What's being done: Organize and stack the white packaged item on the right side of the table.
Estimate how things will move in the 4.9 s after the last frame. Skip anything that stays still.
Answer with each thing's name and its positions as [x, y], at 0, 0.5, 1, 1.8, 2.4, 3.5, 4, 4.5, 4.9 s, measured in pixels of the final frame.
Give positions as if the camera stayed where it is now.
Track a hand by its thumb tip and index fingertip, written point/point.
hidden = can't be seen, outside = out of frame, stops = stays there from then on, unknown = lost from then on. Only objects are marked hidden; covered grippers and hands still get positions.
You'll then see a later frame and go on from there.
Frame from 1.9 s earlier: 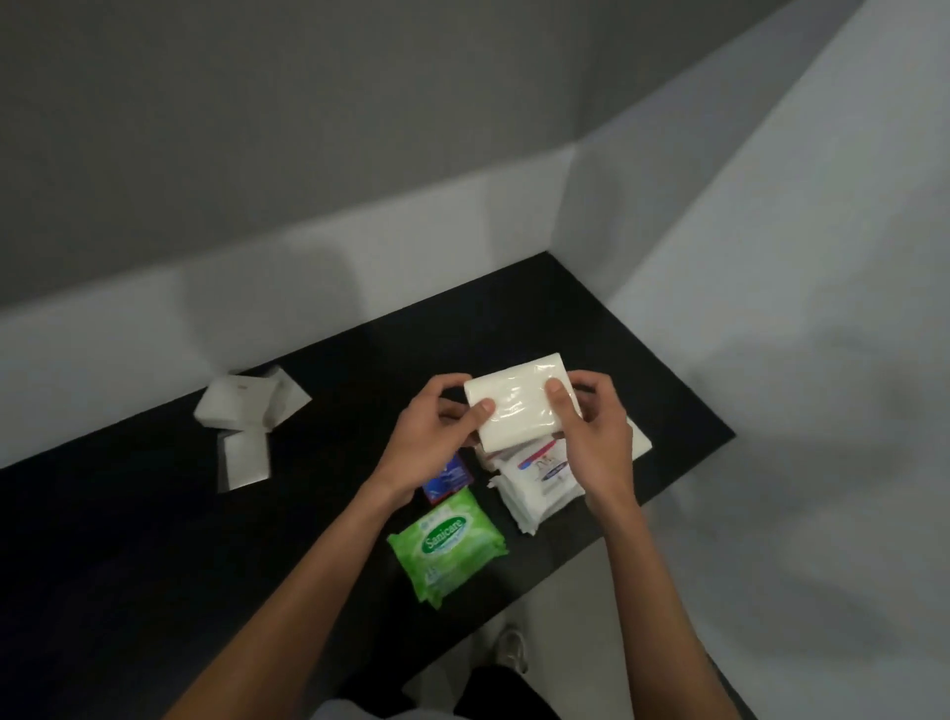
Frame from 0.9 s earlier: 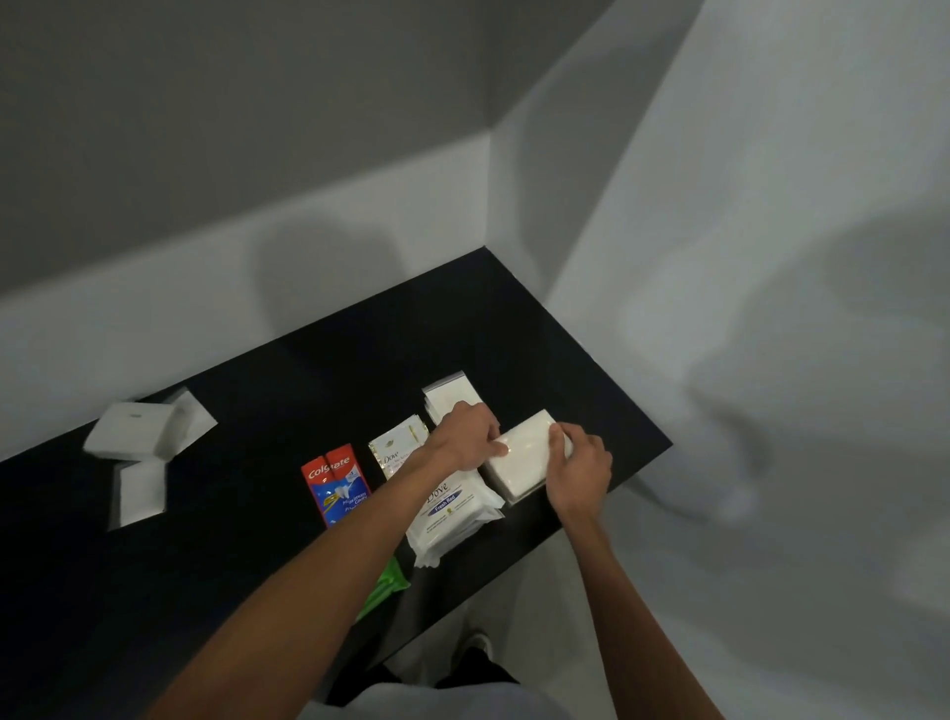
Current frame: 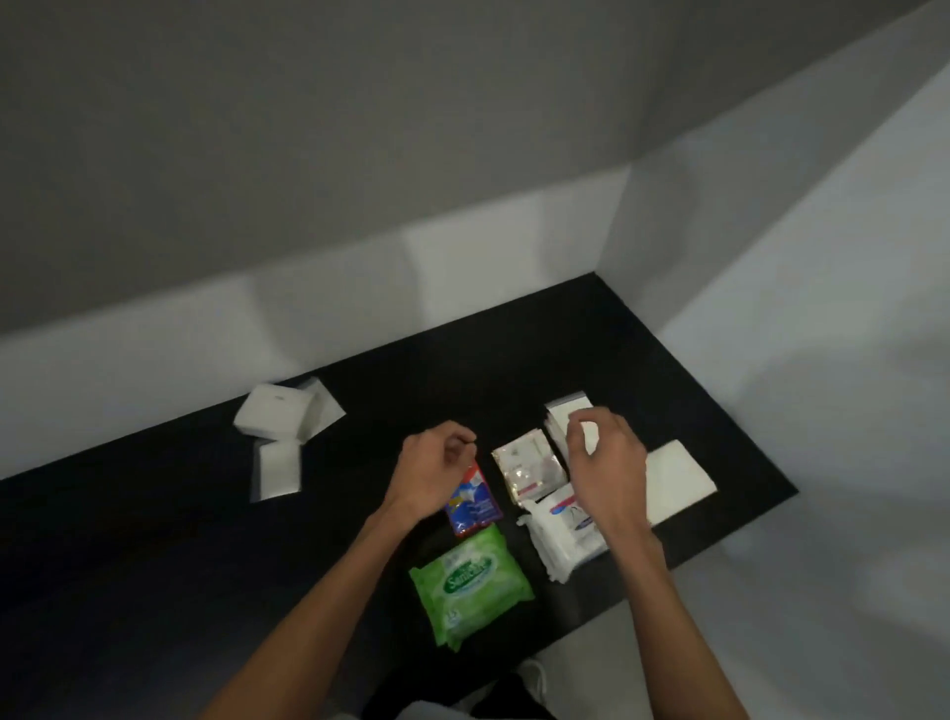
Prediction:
white tissue pack: [275, 410] [275, 410] [275, 410] [296, 441] [477, 441] [692, 469] [689, 468] [680, 472] [671, 470]
left hand: [471, 450]/[475, 441] [257, 442]/[258, 433] [254, 421]/[231, 412] [272, 440]/[253, 443] [471, 483]/[449, 431] [697, 516]/[651, 446] [694, 501]/[655, 440] [682, 497]/[652, 447] [584, 468]/[569, 443]
right hand: [578, 428]/[570, 421] [338, 443]/[342, 430] [291, 448]/[326, 412] [311, 431]/[339, 418] [524, 423]/[524, 412] [727, 461]/[723, 454] [720, 469]/[726, 438] [706, 473]/[708, 440] [666, 448]/[665, 425]

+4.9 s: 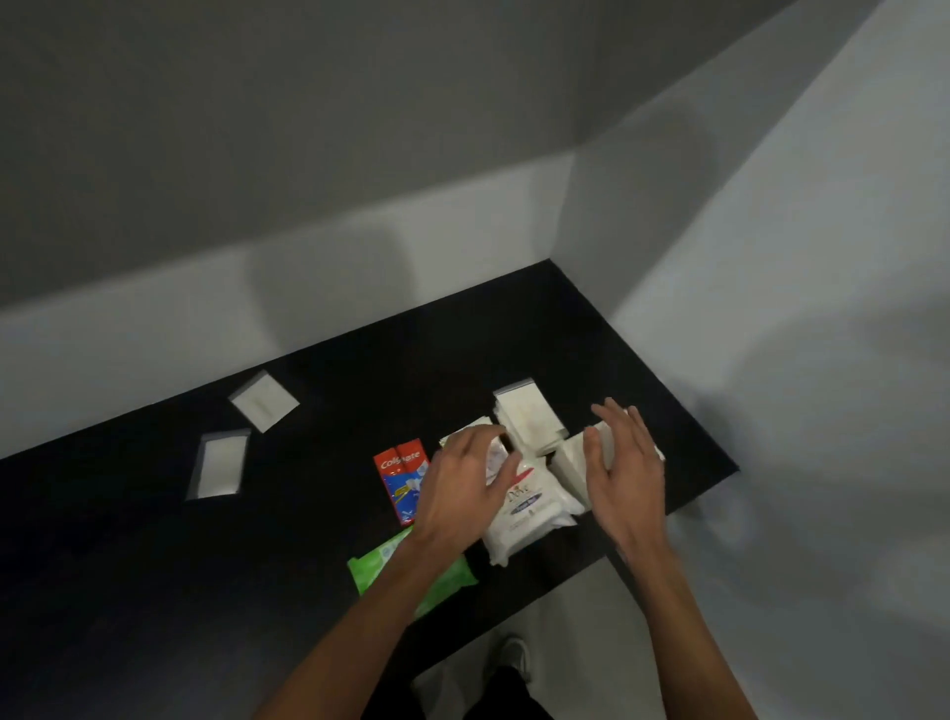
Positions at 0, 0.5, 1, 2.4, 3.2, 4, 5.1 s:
clear sachet with white pad: [220, 465] [220, 465] [221, 460] [225, 502] [311, 468] [481, 356] hidden
clear sachet with white pad: [264, 401] [264, 401] [263, 398] [303, 480] [381, 460] [489, 397] [526, 413]
left hand: [513, 451]/[501, 427] [244, 480]/[242, 463] [208, 467]/[189, 464] [223, 515]/[212, 501] [306, 474]/[301, 457] [474, 385]/[479, 378] [510, 412]/[498, 398]
right hand: [594, 429]/[597, 406] [329, 459]/[329, 437] [247, 455]/[259, 420] [290, 491]/[286, 481] [374, 473]/[377, 452] [514, 386]/[509, 374] [555, 408]/[550, 390]

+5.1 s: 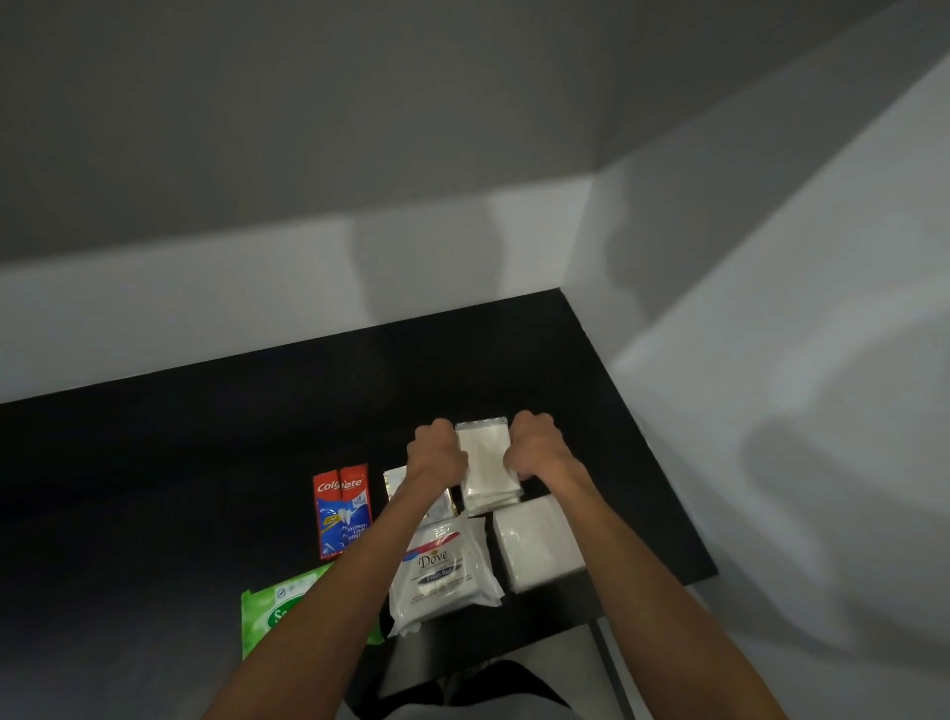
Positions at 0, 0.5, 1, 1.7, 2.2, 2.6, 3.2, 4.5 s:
white tissue pack: [539, 540] [539, 540] [539, 540] [557, 542] [591, 540] [586, 539] [618, 551] [630, 529]
left hand: [462, 456]/[452, 438] [460, 465]/[447, 428] [457, 439]/[449, 422] [534, 544]/[522, 507] [571, 549]/[544, 500] [578, 540]/[507, 507] [598, 553]/[579, 544] [614, 533]/[573, 517]
right hand: [510, 462]/[512, 440] [507, 471]/[509, 441] [504, 430]/[517, 433] [580, 506]/[580, 518] [610, 514]/[590, 519] [610, 516]/[586, 520] [650, 541]/[625, 540] [676, 560]/[673, 518]

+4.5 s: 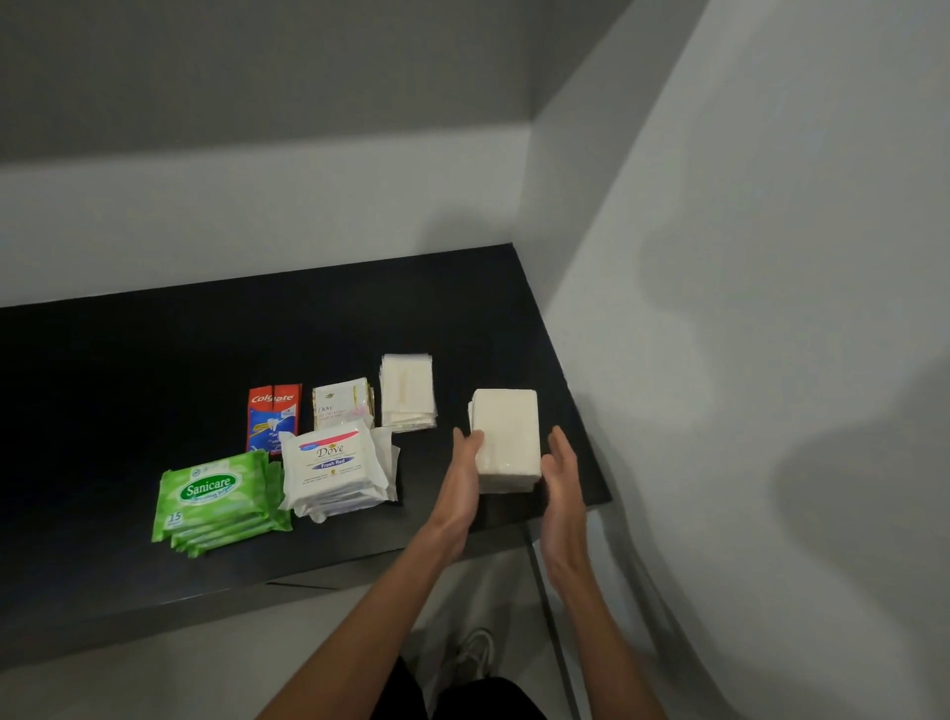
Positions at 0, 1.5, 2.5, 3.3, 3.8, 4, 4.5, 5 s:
white tissue pack: [506, 430] [516, 309] [513, 225] [508, 214] stops
left hand: [488, 430]/[471, 429] [503, 323]/[499, 315] [509, 241]/[510, 252] [496, 221]/[508, 244] [498, 226]/[516, 240] [497, 226]/[513, 242] [503, 216]/[500, 229] [490, 216]/[484, 233]
right hand: [540, 457]/[555, 430] [539, 331]/[539, 327] [526, 245]/[516, 259] [520, 232]/[504, 241] [498, 237]/[491, 246] [499, 235]/[496, 242] [508, 245]/[523, 236] [506, 259]/[519, 241]

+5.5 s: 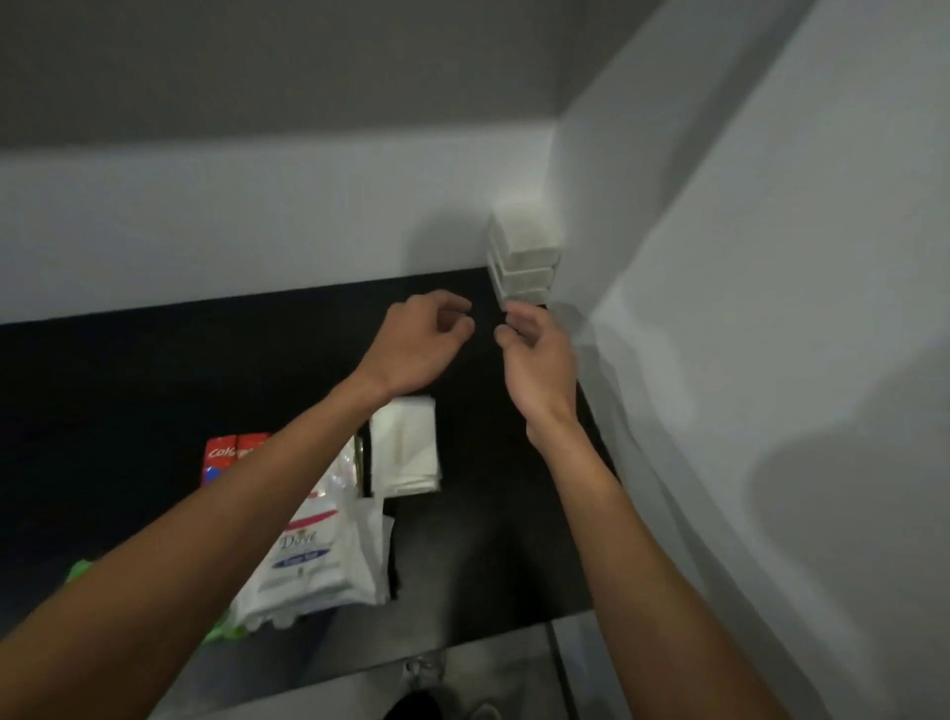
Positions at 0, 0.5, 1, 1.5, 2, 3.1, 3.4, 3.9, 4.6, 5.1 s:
stack of white Dove wipes packs: [307, 552] [307, 552] [299, 558] [325, 558] [510, 551] [539, 522] [540, 520] [535, 507] [481, 329] [453, 262]
left hand: [470, 321]/[470, 302] [289, 488]/[287, 456] [284, 563]/[274, 513] [311, 558]/[304, 511] [496, 547]/[489, 492] [516, 510]/[545, 520] [521, 530]/[523, 510] [520, 522]/[523, 503] [471, 335]/[487, 338] [444, 267]/[458, 270]
right hand: [501, 328]/[506, 300] [409, 457]/[414, 456] [283, 537]/[340, 518] [312, 548]/[365, 521] [509, 542]/[544, 530] [573, 523]/[539, 534] [577, 535]/[551, 518] [570, 530]/[547, 514] [510, 341]/[493, 343] [483, 272]/[462, 271]

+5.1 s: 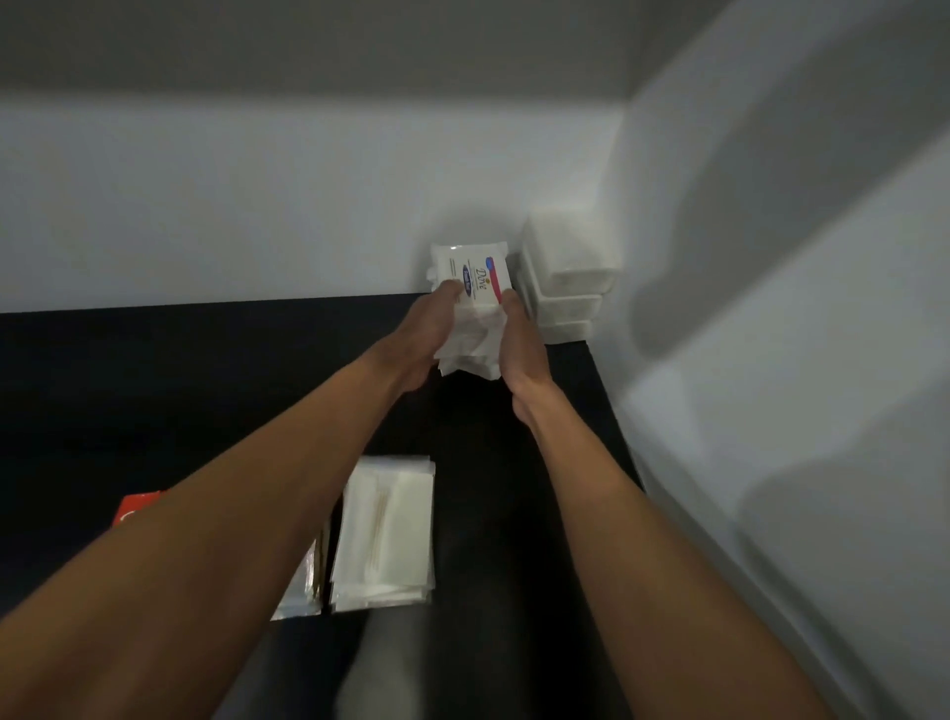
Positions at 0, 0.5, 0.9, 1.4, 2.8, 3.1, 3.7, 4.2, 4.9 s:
stack of white Dove wipes packs: [472, 282] [466, 255] stops
left hand: [460, 289]/[478, 293] [451, 260]/[468, 266] [435, 262]/[467, 268] [441, 256]/[471, 262] [406, 282]/[414, 296] [355, 340]/[348, 320] [36, 645]/[79, 558] outside outside
right hand: [510, 299]/[483, 295] [493, 259]/[464, 266] [513, 290]/[488, 281] [519, 282]/[488, 278] [519, 325]/[526, 320] [510, 384]/[510, 365] [243, 648]/[242, 614] outside outside

